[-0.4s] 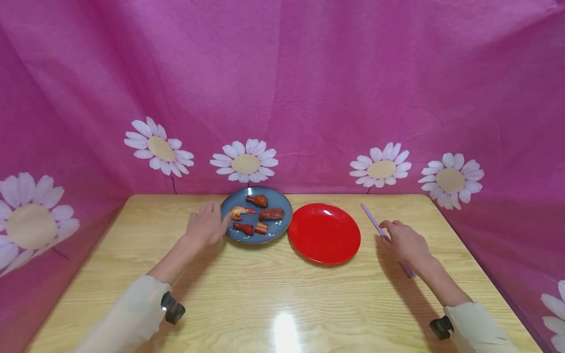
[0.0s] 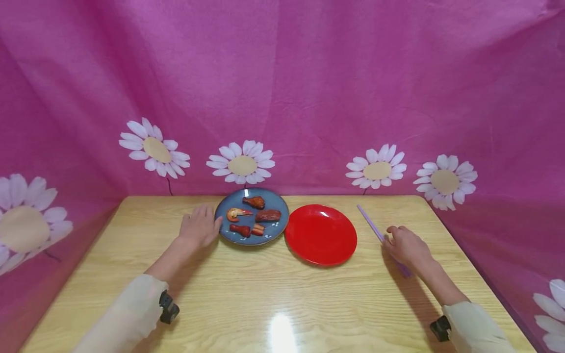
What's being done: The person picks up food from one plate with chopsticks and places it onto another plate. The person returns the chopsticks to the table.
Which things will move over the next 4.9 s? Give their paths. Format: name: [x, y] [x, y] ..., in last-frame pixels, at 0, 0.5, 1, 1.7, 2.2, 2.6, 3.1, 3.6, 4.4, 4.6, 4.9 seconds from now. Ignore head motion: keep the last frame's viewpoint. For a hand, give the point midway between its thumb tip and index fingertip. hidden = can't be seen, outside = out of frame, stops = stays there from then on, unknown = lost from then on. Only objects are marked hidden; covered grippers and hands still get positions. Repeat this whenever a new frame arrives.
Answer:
pair of purple chopsticks: [382, 239] [382, 240] [382, 242] [382, 241] [383, 242] [384, 242] [386, 240] [378, 231] [356, 229] [352, 229] [345, 223]
right hand: [385, 234] [383, 240] [382, 242] [383, 243] [384, 244] [384, 243] [387, 242] [377, 233] [354, 229] [350, 228] [344, 227]

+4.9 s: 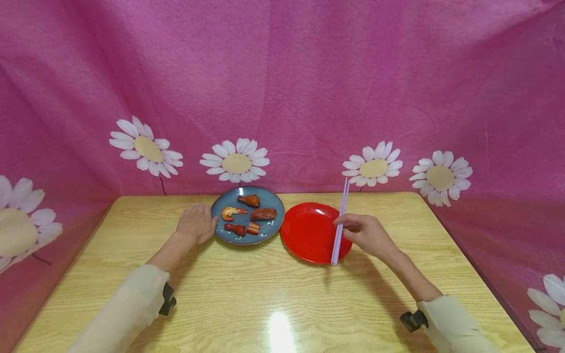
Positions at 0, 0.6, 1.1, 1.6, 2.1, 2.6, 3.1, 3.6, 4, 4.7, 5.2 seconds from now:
pair of purple chopsticks: [341, 222] [339, 218] [330, 218] [316, 215] [306, 214] [296, 213] [291, 212] [287, 210] [286, 210] [294, 209] [319, 208]
flat brown meat slice: [264, 214] [264, 214] [264, 214] [264, 214] [264, 214] [264, 214] [263, 214] [262, 210] [263, 210] [269, 206] [291, 202]
right hand: [340, 225] [336, 218] [328, 212] [317, 212] [308, 211] [296, 210] [291, 206] [286, 204] [287, 207] [296, 207] [319, 204]

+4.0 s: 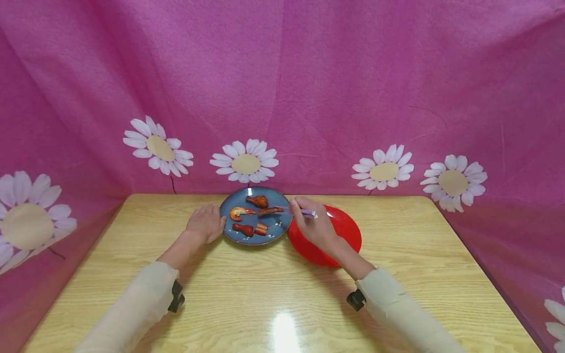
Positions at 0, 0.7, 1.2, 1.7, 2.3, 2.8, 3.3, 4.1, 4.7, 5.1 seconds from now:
pair of purple chopsticks: [295, 212] [303, 211] [328, 210] [341, 215] [343, 219] [343, 219] [343, 220] [341, 220] [324, 211] [310, 211]
flat brown meat slice: [271, 211] [278, 207] [299, 203] [314, 210] [315, 214] [316, 215] [316, 217] [315, 223] stops
right hand: [295, 208] [304, 209] [328, 206] [343, 211] [345, 215] [345, 215] [344, 215] [341, 212] [325, 202] [310, 202]

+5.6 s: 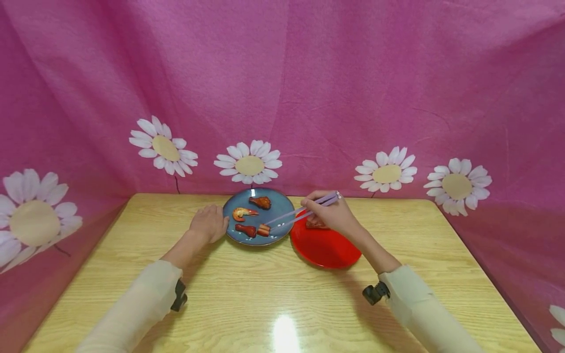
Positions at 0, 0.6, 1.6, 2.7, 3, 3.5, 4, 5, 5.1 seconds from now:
pair of purple chopsticks: [304, 212] [296, 208] [287, 204] [293, 204] [299, 200] [316, 191] [336, 189] [368, 202] [369, 203]
small striped pork belly piece: [264, 230] [262, 229] [260, 228] [264, 228] [267, 223] [281, 211] [300, 206] [334, 217] [336, 218]
right hand: [304, 203] [298, 201] [289, 195] [296, 190] [301, 187] [319, 177] [339, 177] [370, 188] [370, 188]

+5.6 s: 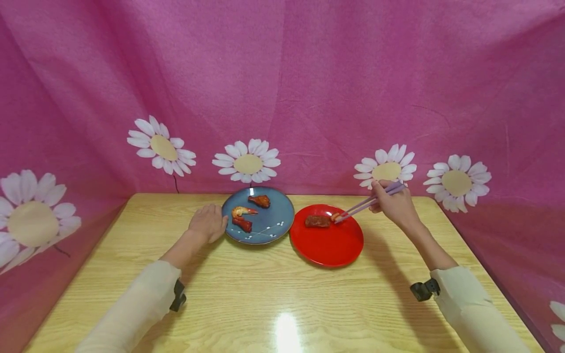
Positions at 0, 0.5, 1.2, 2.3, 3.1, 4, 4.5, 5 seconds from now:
pair of purple chopsticks: [370, 202] [371, 203] [371, 204] [361, 195] [318, 188] [295, 191] [287, 192] [283, 192]
right hand: [370, 188] [370, 189] [368, 190] [360, 184] [320, 178] [296, 181] [289, 182] [285, 182]

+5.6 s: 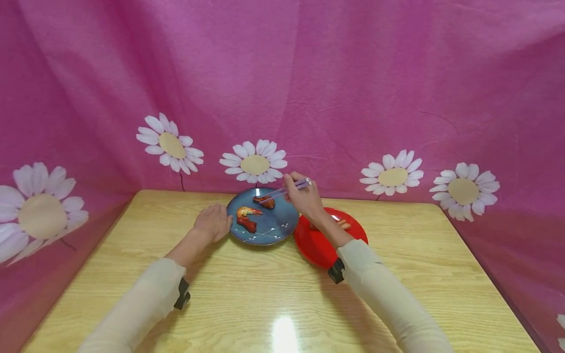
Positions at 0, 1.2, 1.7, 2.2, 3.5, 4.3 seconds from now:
pair of purple chopsticks: [284, 190] [276, 189] [285, 189] [304, 190] [334, 192] [368, 206]
brown chicken drumstick: [266, 202] [265, 202] [268, 201] [272, 200] [284, 198] [310, 209]
right hand: [288, 182] [280, 180] [292, 178] [317, 179] [349, 181] [384, 197]

